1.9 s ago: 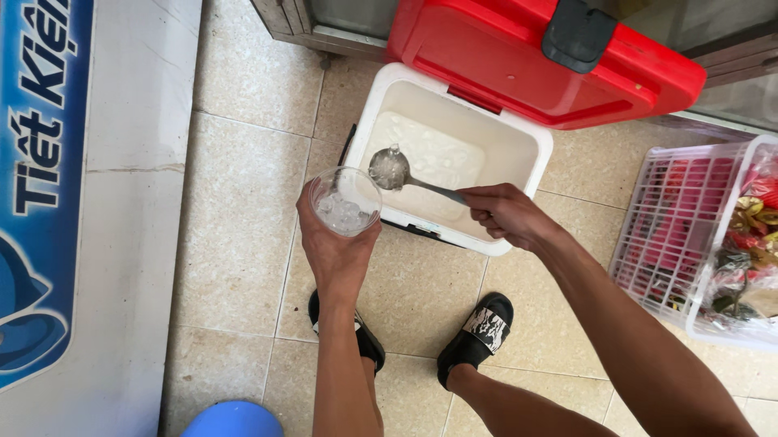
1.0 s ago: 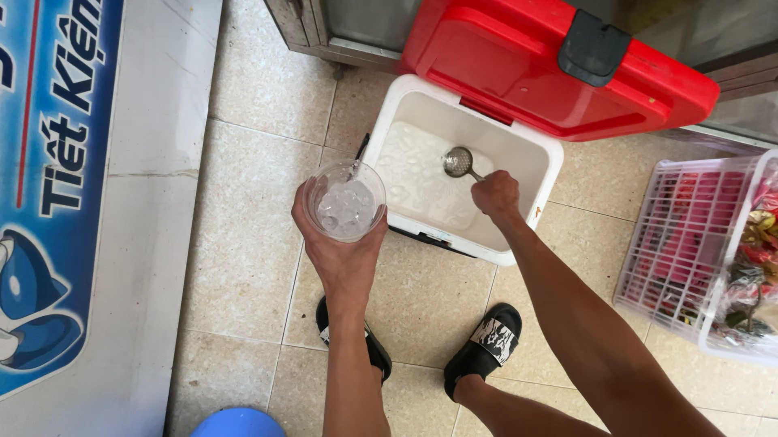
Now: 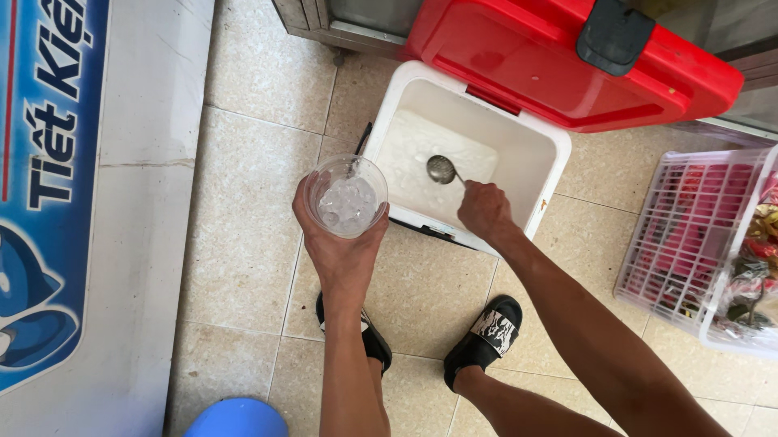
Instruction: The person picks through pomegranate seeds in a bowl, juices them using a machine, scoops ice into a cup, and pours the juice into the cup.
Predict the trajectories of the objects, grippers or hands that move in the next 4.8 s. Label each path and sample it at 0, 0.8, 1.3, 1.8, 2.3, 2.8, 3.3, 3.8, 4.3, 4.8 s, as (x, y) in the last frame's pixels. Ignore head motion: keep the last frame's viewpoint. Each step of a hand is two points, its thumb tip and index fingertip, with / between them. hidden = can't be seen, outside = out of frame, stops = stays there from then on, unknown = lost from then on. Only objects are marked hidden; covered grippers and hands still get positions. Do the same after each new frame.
slotted metal ladle: (455, 176) (453, 171) (478, 145) (442, 137) (423, 176) (408, 183) (499, 164) (446, 193) (406, 186) (452, 184)
right hand: (470, 199)/(473, 196) (510, 207)/(501, 198) (506, 186)/(499, 166) (488, 168)/(465, 143) (444, 191)/(442, 190) (435, 188)/(429, 189) (516, 168)/(514, 169) (471, 195)/(467, 199) (428, 193)/(425, 199) (515, 237)/(503, 216)

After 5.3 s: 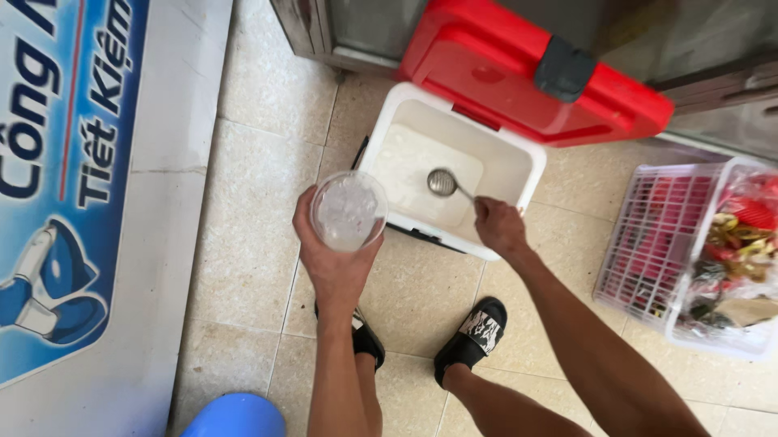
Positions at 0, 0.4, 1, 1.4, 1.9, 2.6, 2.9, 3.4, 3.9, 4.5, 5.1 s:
clear plastic drink cup: (348, 212) outside hidden hidden hidden hidden hidden hidden hidden hidden hidden
slotted metal ladle: (459, 191) (424, 213) (424, 213) (424, 213) (424, 213) (424, 213) (424, 213) (424, 213) hidden hidden hidden
red cooler lid: (530, 79) (530, 79) (530, 79) (530, 79) (530, 79) (530, 79) (530, 79) (429, 118) (467, 240) (649, 143) (649, 143)
left hand: (383, 232)/(312, 191) outside unknown
right hand: (479, 207)/(477, 202) outside/(530, 389) unknown

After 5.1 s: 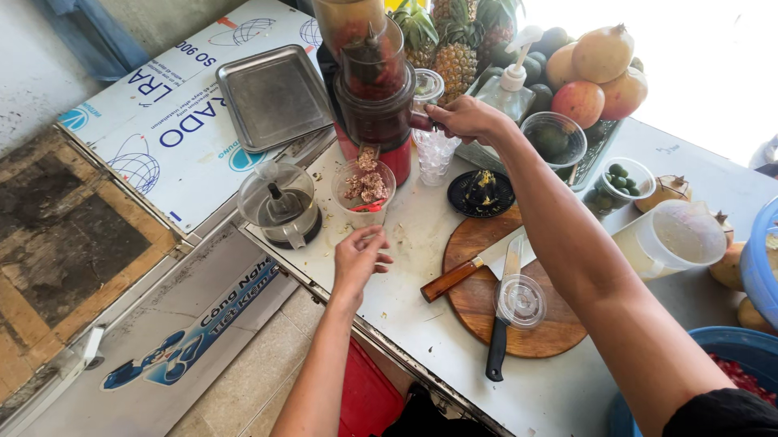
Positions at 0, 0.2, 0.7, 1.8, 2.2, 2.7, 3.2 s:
left hand: (382, 235)/(382, 230) (379, 231)/(353, 221) (392, 214)/(350, 189) (370, 253)/(353, 233) (370, 252)/(353, 232) (378, 230)/(329, 194) (402, 259)/(400, 254)
right hand: (425, 106)/(450, 136) (428, 106)/(455, 137) (428, 107)/(458, 129) (418, 169)/(451, 138) (421, 170)/(455, 139) (407, 208)/(407, 200) (509, 166)/(512, 171)

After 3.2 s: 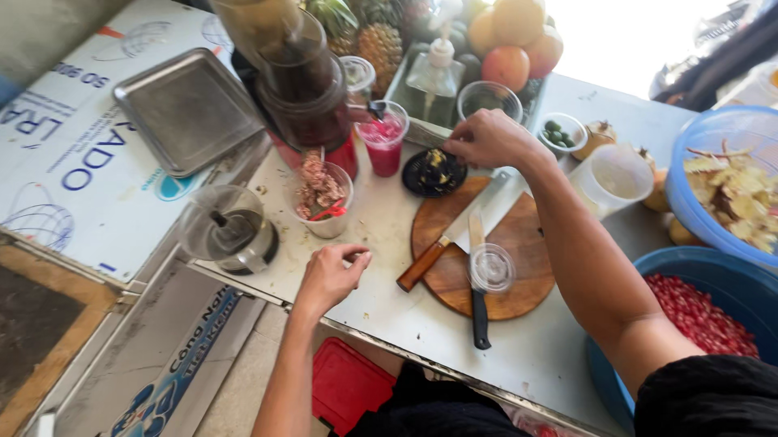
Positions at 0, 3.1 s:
left hand: (365, 259)/(363, 254) (405, 191)/(376, 181)
right hand: (449, 147)/(453, 151) outside

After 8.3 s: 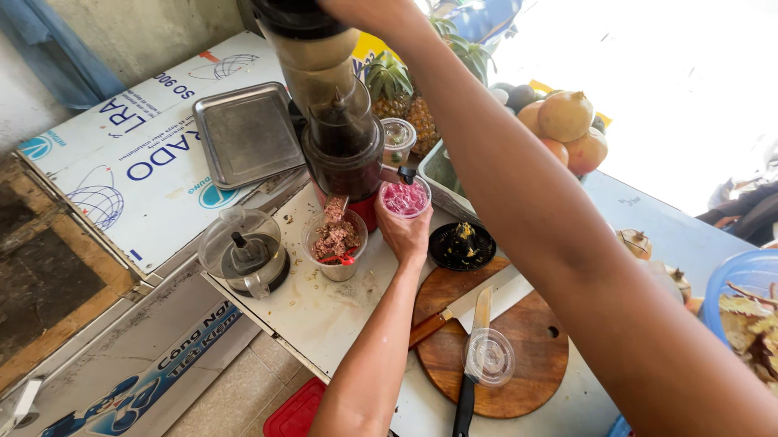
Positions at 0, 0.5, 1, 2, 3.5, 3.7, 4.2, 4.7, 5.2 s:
clear plastic drink cup: (405, 200) (408, 204) (406, 198) (407, 192) (460, 149) stops
left hand: (430, 200)/(384, 185) (436, 205)/(386, 187) (431, 200)/(387, 185) (431, 196)/(387, 179) (493, 144)/(441, 125) (496, 136)/(443, 120) (493, 133)/(441, 118) (490, 132)/(433, 121) (486, 137)/(435, 125)

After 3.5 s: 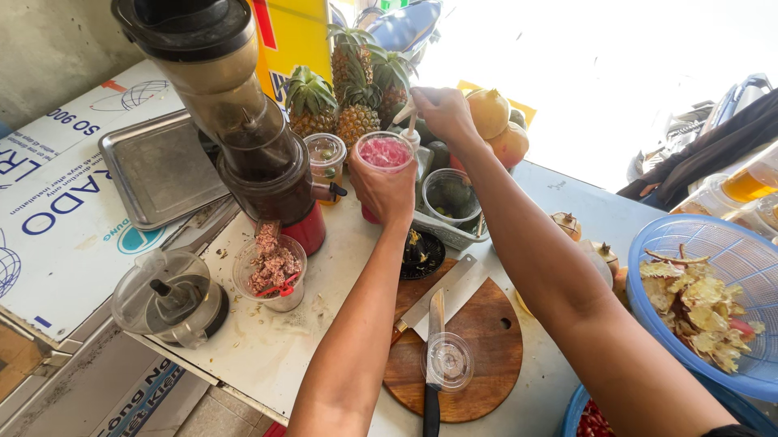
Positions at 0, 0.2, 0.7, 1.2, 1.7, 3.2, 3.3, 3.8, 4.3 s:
clear plastic drink cup: (383, 164) (386, 161) (381, 159) (380, 160) (382, 158) (500, 367) (497, 366) (494, 376) hidden
clear plastic cup lid: (447, 361) (447, 361) (447, 361) (447, 361) (447, 361) (505, 359) (502, 358) (498, 369) hidden
left hand: (414, 155)/(360, 141) (416, 147)/(362, 136) (413, 144)/(359, 135) (410, 143)/(353, 138) (408, 148)/(355, 142) (524, 392)/(496, 335) (527, 399)/(495, 338) (486, 416)/(444, 339) outside
right hand: (416, 92)/(414, 100) (418, 94)/(415, 95) (412, 110)/(411, 105) (415, 101)/(411, 98) (439, 97)/(436, 94) (486, 383)/(498, 337) (483, 383)/(497, 336) outside/(599, 404) outside

